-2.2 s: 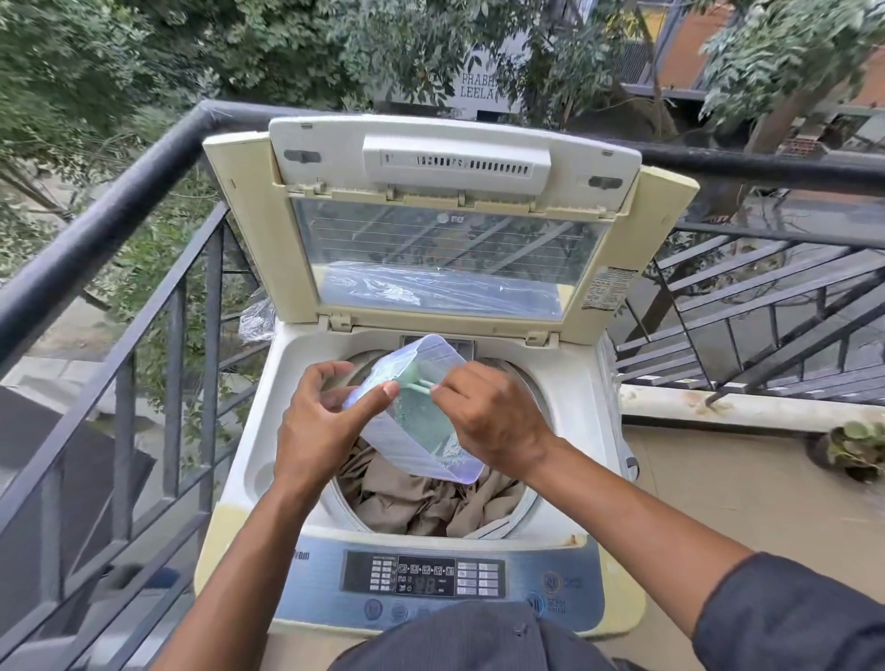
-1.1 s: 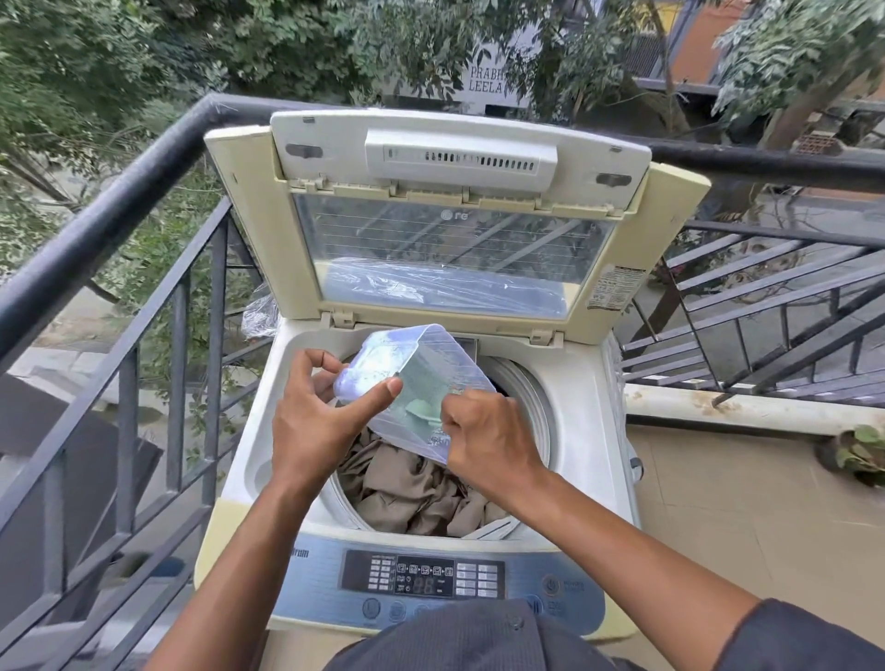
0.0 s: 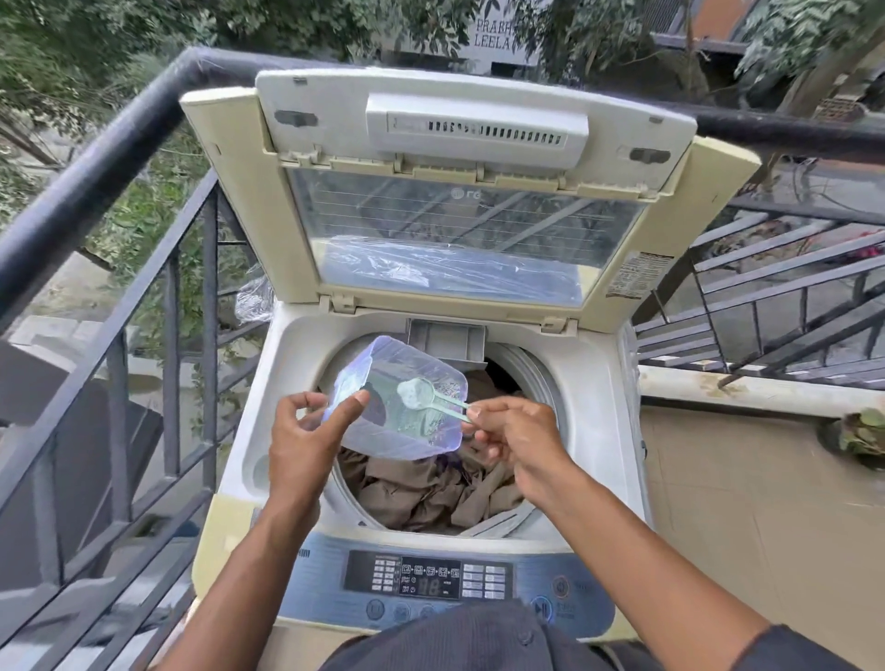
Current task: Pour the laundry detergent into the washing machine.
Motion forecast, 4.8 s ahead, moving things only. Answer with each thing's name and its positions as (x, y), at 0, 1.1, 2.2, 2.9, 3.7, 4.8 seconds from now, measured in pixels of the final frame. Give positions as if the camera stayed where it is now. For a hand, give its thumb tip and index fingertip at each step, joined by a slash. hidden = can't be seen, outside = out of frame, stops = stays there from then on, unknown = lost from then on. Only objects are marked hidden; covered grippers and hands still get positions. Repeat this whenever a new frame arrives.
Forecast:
translucent plastic detergent tub: (397, 398) (385, 403) (403, 406) (395, 409) (402, 422) (401, 417)
small green plastic scoop: (426, 397) (434, 334) (480, 340) (434, 375) (425, 421) (426, 441)
left hand: (367, 393)/(329, 398) (367, 395)/(331, 407) (382, 399)/(347, 408) (371, 404)/(338, 403) (393, 424)/(346, 410) (399, 418)/(339, 408)
right hand: (468, 420)/(469, 413) (462, 340)/(456, 342) (506, 353)/(499, 359) (474, 385)/(474, 385) (467, 448)/(454, 443) (437, 446)/(441, 446)

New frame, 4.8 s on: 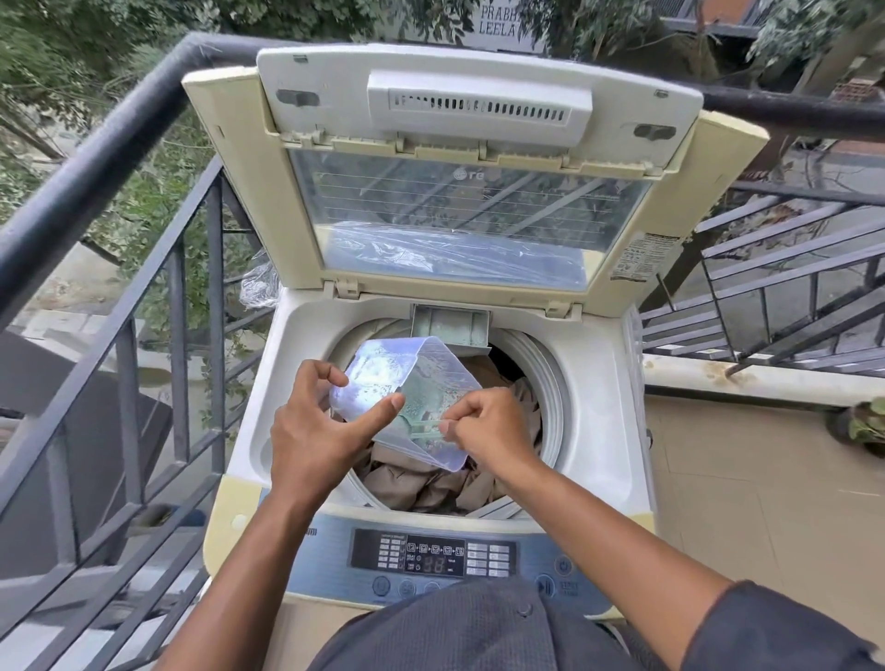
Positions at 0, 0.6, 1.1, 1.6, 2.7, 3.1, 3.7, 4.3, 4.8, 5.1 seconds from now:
translucent plastic detergent tub: (405, 397) (397, 384) (393, 368) (387, 367) (395, 371) (395, 373) (382, 375) (399, 398) (443, 440) (523, 441)
small green plastic scoop: (430, 423) (423, 384) (452, 323) (453, 320) (479, 319) (481, 317) (445, 307) (428, 375) (453, 437) (510, 432)
left hand: (402, 398)/(344, 388) (369, 374)/(337, 390) (369, 365)/(341, 383) (367, 369)/(337, 382) (372, 370)/(345, 386) (372, 372)/(345, 388) (362, 373)/(337, 392) (371, 392)/(365, 399) (386, 422)/(390, 415) (431, 421)/(430, 408)
right hand: (441, 428)/(445, 428) (469, 400)/(467, 397) (484, 351)/(484, 346) (494, 340)/(486, 334) (509, 326)/(504, 326) (508, 330)/(505, 333) (499, 331)/(474, 330) (464, 369)/(465, 365) (481, 397)/(474, 382) (574, 406)/(577, 396)

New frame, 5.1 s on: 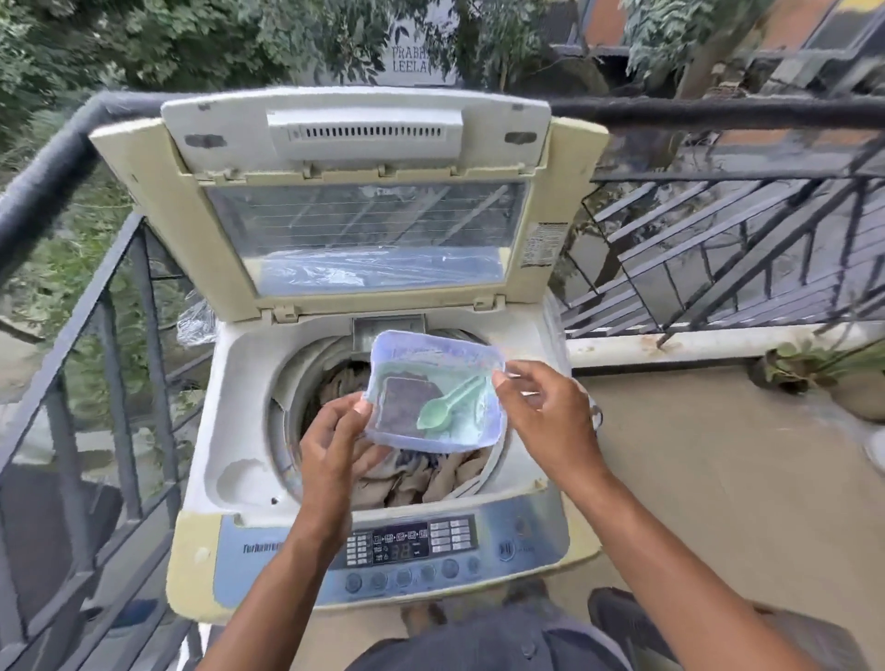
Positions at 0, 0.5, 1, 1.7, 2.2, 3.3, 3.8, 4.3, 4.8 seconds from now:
translucent plastic detergent tub: (434, 393) (709, 415) outside outside outside outside hidden hidden hidden
small green plastic scoop: (445, 408) (643, 429) outside outside outside hidden hidden hidden hidden
left hand: (370, 408)/(372, 402) (589, 394)/(580, 391) outside/(872, 532) outside outside (572, 395)/(578, 389) (356, 369)/(369, 371) (357, 363)/(362, 364) (362, 348)/(360, 354)
right hand: (497, 374)/(501, 368) (693, 434)/(729, 475) outside outside outside (647, 383)/(635, 393) (430, 356)/(426, 359) (414, 358)/(417, 360) (413, 343)/(415, 347)

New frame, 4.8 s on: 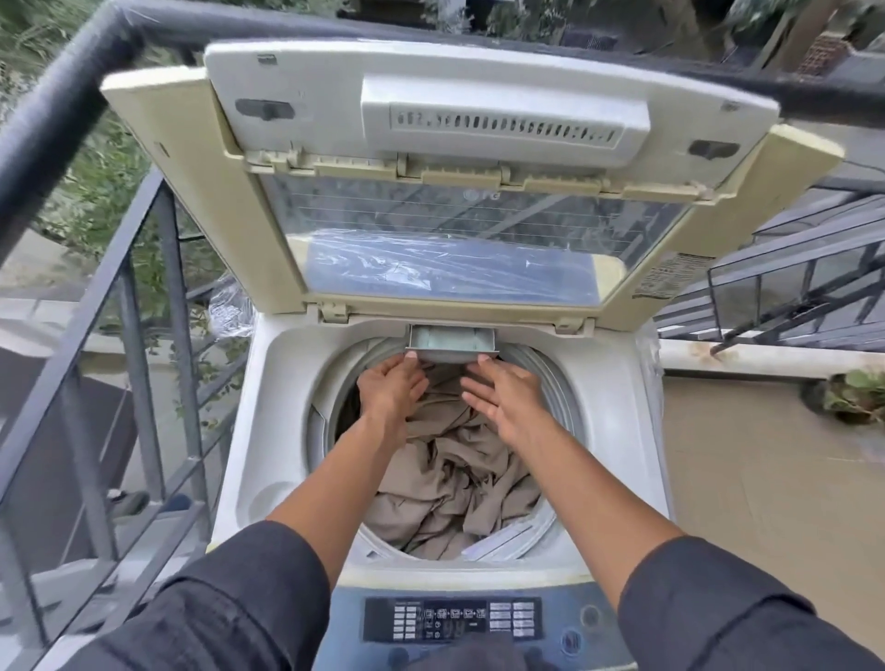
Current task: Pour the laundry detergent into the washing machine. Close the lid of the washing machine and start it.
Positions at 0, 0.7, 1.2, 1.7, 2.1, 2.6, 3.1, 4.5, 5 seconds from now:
folding washing machine lid with window: (467, 214) (467, 214) (467, 214) (467, 214) (467, 214) (470, 213) (476, 264) (460, 469) (455, 489)
left hand: (416, 358)/(411, 361) (415, 338)/(405, 348) (419, 333)/(412, 345) (435, 351)/(443, 354) (445, 244)/(441, 221) (500, 76)/(458, 14) (512, 177)/(436, 183) (415, 591)/(427, 550) (431, 608)/(440, 558)
right hand: (477, 361)/(477, 364) (476, 341)/(479, 349) (475, 336)/(478, 345) (478, 340)/(477, 349) (516, 213)/(516, 205) (540, 71)/(553, 50) (562, 174)/(574, 162) (491, 565)/(475, 542) (501, 613)/(497, 552)

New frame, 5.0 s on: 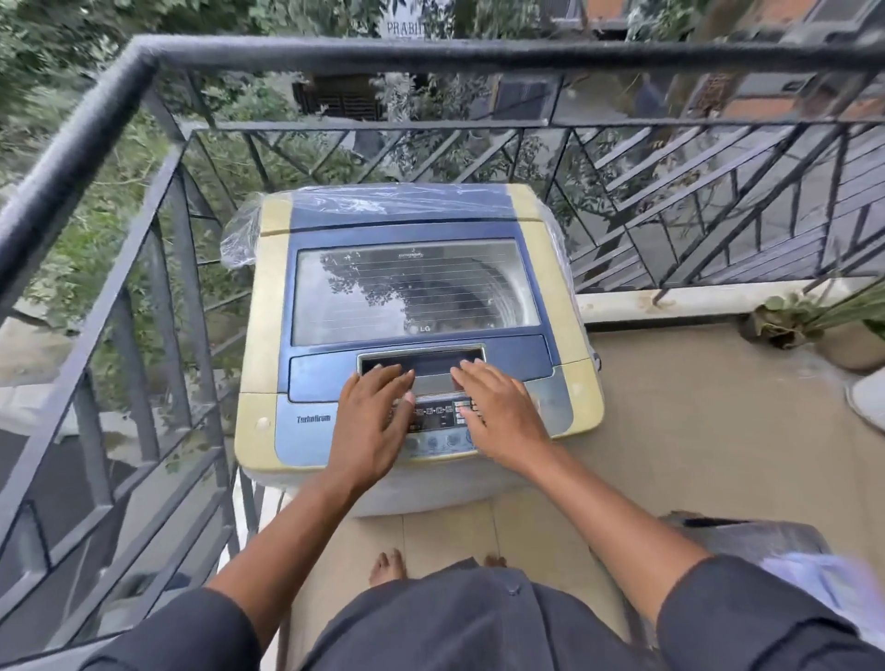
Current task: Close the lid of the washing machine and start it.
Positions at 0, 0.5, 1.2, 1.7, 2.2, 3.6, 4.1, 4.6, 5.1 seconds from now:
left hand: (408, 392)/(413, 375) (427, 355)/(470, 393) (427, 339)/(469, 396) (427, 345)/(469, 395) (427, 342)/(468, 395) (426, 334)/(468, 389) stops
right hand: (464, 410)/(456, 370) (530, 447)/(522, 416) (541, 468)/(538, 395) (541, 486)/(534, 400) (536, 485)/(534, 403) (469, 491)/(444, 422) (455, 489)/(415, 427) (466, 485)/(418, 426) (467, 491)/(416, 430)

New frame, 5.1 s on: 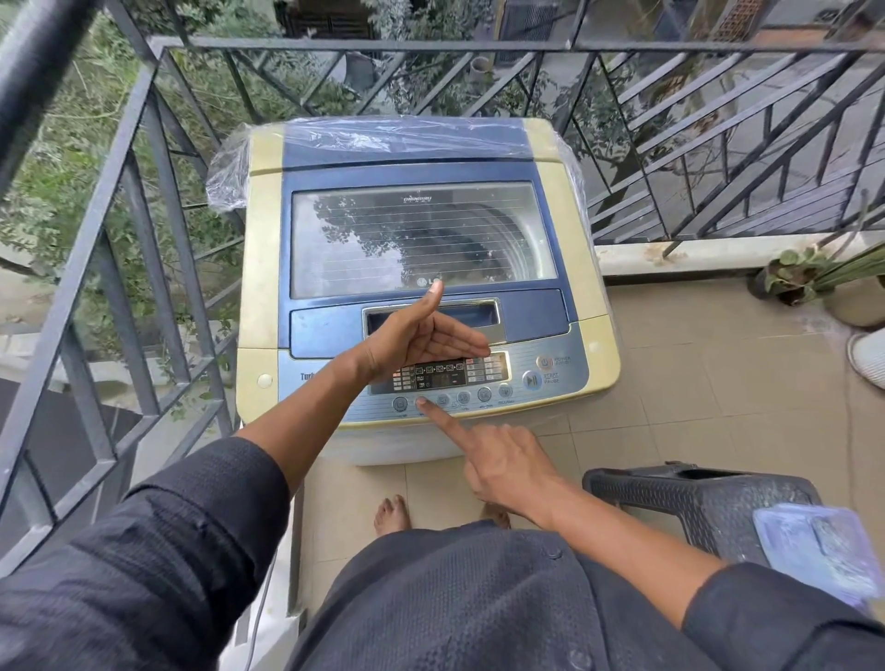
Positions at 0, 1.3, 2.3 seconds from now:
right hand: (478, 450)/(428, 389) (541, 440)/(533, 369) (544, 455)/(542, 376)

